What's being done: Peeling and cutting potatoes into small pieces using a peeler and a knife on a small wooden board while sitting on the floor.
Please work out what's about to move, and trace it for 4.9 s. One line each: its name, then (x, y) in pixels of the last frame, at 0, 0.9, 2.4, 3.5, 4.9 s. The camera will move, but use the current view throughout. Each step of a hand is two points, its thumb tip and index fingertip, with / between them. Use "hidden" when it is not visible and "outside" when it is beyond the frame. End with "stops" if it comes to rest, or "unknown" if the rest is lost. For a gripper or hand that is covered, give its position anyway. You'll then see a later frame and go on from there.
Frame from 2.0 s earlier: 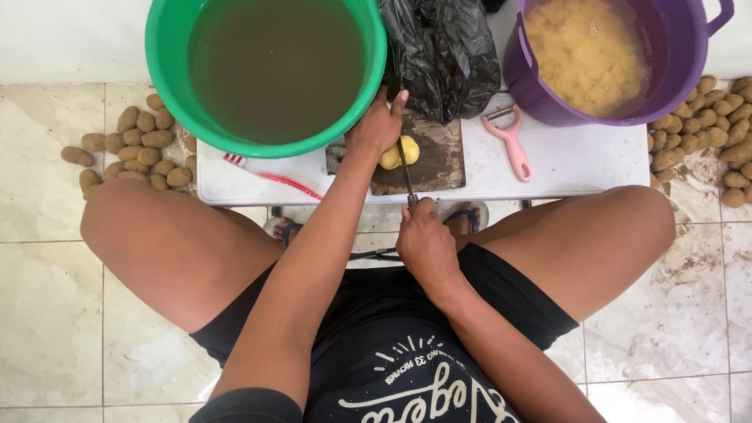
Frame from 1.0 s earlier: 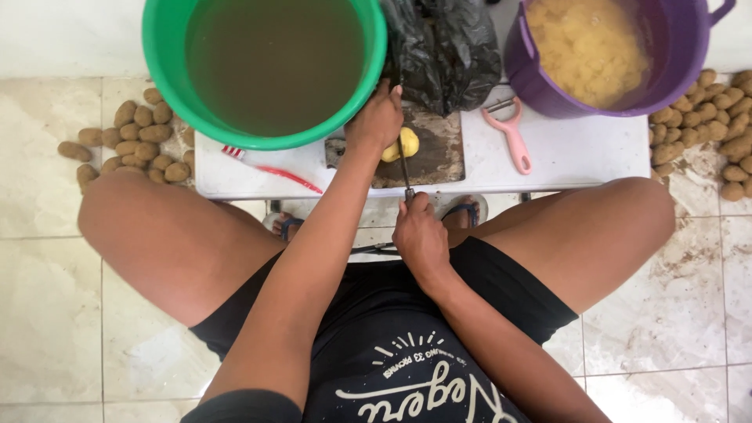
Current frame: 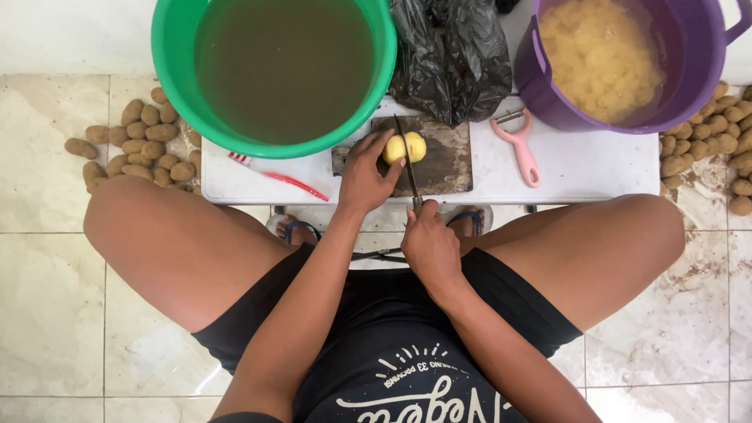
left hand: (401, 159)/(393, 129) (403, 161)/(391, 130) (425, 98)/(400, 85) (424, 98)/(404, 83) (409, 164)/(393, 132)

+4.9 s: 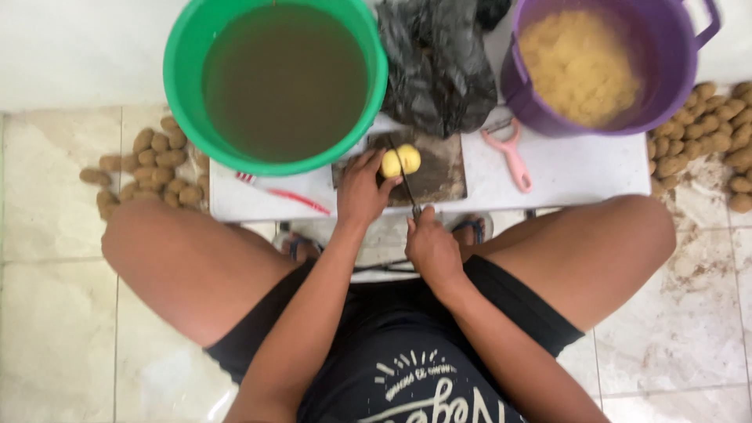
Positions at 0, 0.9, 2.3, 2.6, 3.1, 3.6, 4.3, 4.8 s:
kitchen knife: (409, 190) (405, 190) (421, 190) (427, 193) (429, 196) (438, 196) (437, 179) (448, 188)
peeled potato half: (410, 159) (408, 164) (423, 162) (422, 161) (423, 164) (426, 161) (439, 154) (424, 153)
left hand: (400, 180)/(384, 151) (394, 187)/(380, 161) (399, 184)/(385, 156) (421, 179)/(412, 150) (427, 172)/(419, 150) (430, 170)/(421, 150) (410, 140)/(403, 118) (427, 157)/(433, 156)
right hand: (411, 222)/(431, 212) (411, 223)/(428, 215) (426, 220)/(431, 225) (430, 223)/(441, 215) (430, 227)/(443, 214) (440, 223)/(453, 204) (457, 202)/(443, 220) (476, 200)/(458, 226)

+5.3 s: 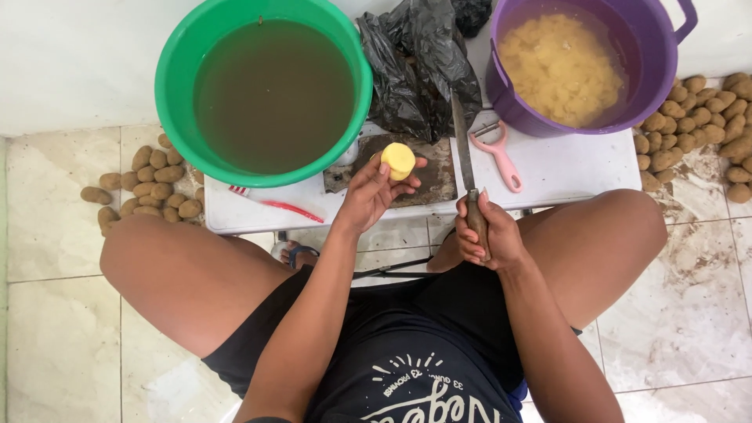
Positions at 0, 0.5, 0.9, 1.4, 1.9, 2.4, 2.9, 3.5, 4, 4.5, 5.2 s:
kitchen knife: (466, 170) (462, 173) (465, 171) (463, 173) (447, 179) (444, 185) (415, 188) (398, 190) stops
peeled potato half: (378, 163) (378, 163) (378, 163) (378, 163) (386, 163) (392, 185) (388, 169) stops
peeled potato half: (397, 160) (400, 166) (410, 165) (413, 159) stops
left hand: (384, 164)/(404, 147) (390, 162)/(412, 142) (422, 172)/(417, 148) (414, 171)/(414, 138) (389, 169)/(390, 151) (395, 199)/(385, 174) (384, 180)/(378, 159) (370, 148)/(367, 135) (391, 113)/(372, 110) (393, 114)/(374, 117) (390, 121)/(374, 112)
right hand: (488, 190)/(462, 212) (480, 194)/(458, 213) (481, 191)/(459, 208) (474, 195)/(457, 211) (459, 204)/(448, 219) (454, 207)/(444, 224) (424, 217)/(429, 212) (401, 218)/(413, 215) (398, 222)/(414, 222) stops

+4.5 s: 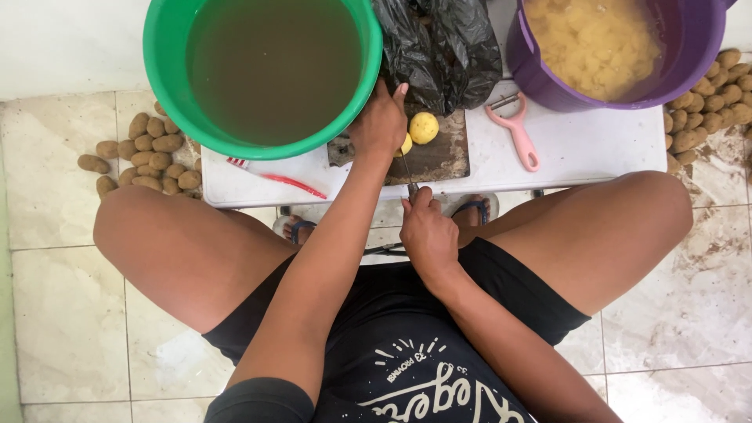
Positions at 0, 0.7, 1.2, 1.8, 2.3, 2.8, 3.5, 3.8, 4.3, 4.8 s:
kitchen knife: (408, 168) (406, 170) (404, 169) (402, 172) (402, 170) (410, 206) (440, 191) (420, 176) (417, 180) (408, 171)
peeled potato half: (403, 145) (403, 145) (403, 145) (393, 143) (392, 140) (394, 139) (387, 143) (388, 143) stops
left hand: (401, 87)/(380, 90) (398, 94)/(381, 84) (365, 148)/(368, 129) (416, 146)/(378, 146) (408, 149)/(384, 152) (407, 148)/(383, 150) (392, 157)/(380, 125) (394, 164)/(378, 130) (400, 157)/(387, 127) (396, 158)/(386, 128)
right hand: (406, 201)/(425, 204) (405, 202)/(424, 208) (404, 201)/(423, 199) (401, 205)/(421, 200) (401, 206)/(419, 198) (408, 250)/(427, 236) (444, 230)/(456, 230) (421, 210)/(434, 207) (418, 211)/(428, 209) (413, 201)/(421, 204)

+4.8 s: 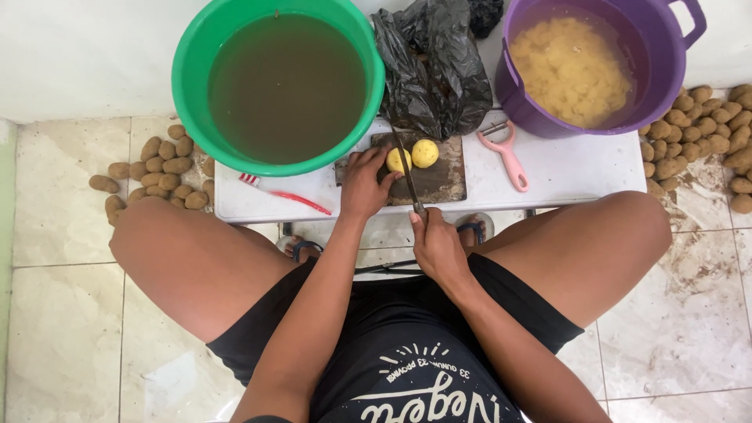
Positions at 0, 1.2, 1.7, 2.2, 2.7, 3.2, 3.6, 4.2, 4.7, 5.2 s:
kitchen knife: (411, 186) (411, 185) (414, 186) (411, 188) (409, 188) (409, 187) (409, 189) (412, 190) (413, 193) (425, 219)
left hand: (400, 174)/(391, 147) (398, 116)/(390, 103) (410, 113)/(392, 101) (407, 118)/(393, 107) (399, 163)/(387, 129) (395, 167)/(413, 149) (392, 168)/(412, 158) (400, 172)/(417, 156) stops
right hand: (416, 214)/(423, 218) (409, 215)/(425, 225) (410, 214)/(427, 225) (410, 216)/(425, 225) (410, 217)/(426, 225) (410, 214)/(426, 220) (410, 216)/(426, 221) (414, 218)/(430, 224) (414, 218)/(428, 223) (431, 253)/(448, 256)

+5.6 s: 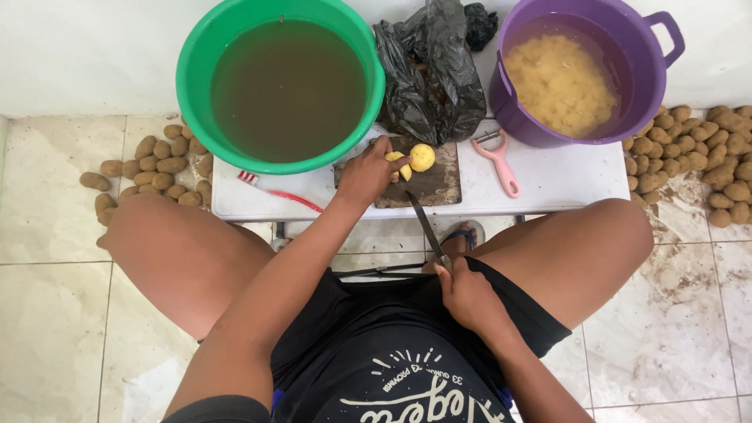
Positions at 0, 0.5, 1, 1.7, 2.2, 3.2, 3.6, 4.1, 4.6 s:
kitchen knife: (431, 237) (478, 205) (465, 207) (464, 208) (465, 205) (459, 204) (439, 196) (426, 192) (425, 196)
peeled potato half: (399, 166) (397, 168) (399, 166) (394, 149) (386, 147) stops
peeled potato half: (422, 157) (422, 157) (422, 157) (422, 157) (419, 161) (410, 174) (415, 175) stops
left hand: (395, 180)/(407, 165) (416, 190)/(399, 148) (406, 180)/(404, 155) (404, 167)/(398, 135) (424, 173)/(414, 150) (401, 190)/(399, 168) (409, 183)/(409, 162) stops
right hand: (441, 267)/(455, 281) (482, 230)/(466, 246) (466, 232)/(459, 256) (465, 232)/(458, 256) (467, 229)/(456, 251) (461, 227)/(454, 242) (438, 225)/(443, 229) (423, 218)/(430, 222) (424, 224)/(433, 225)

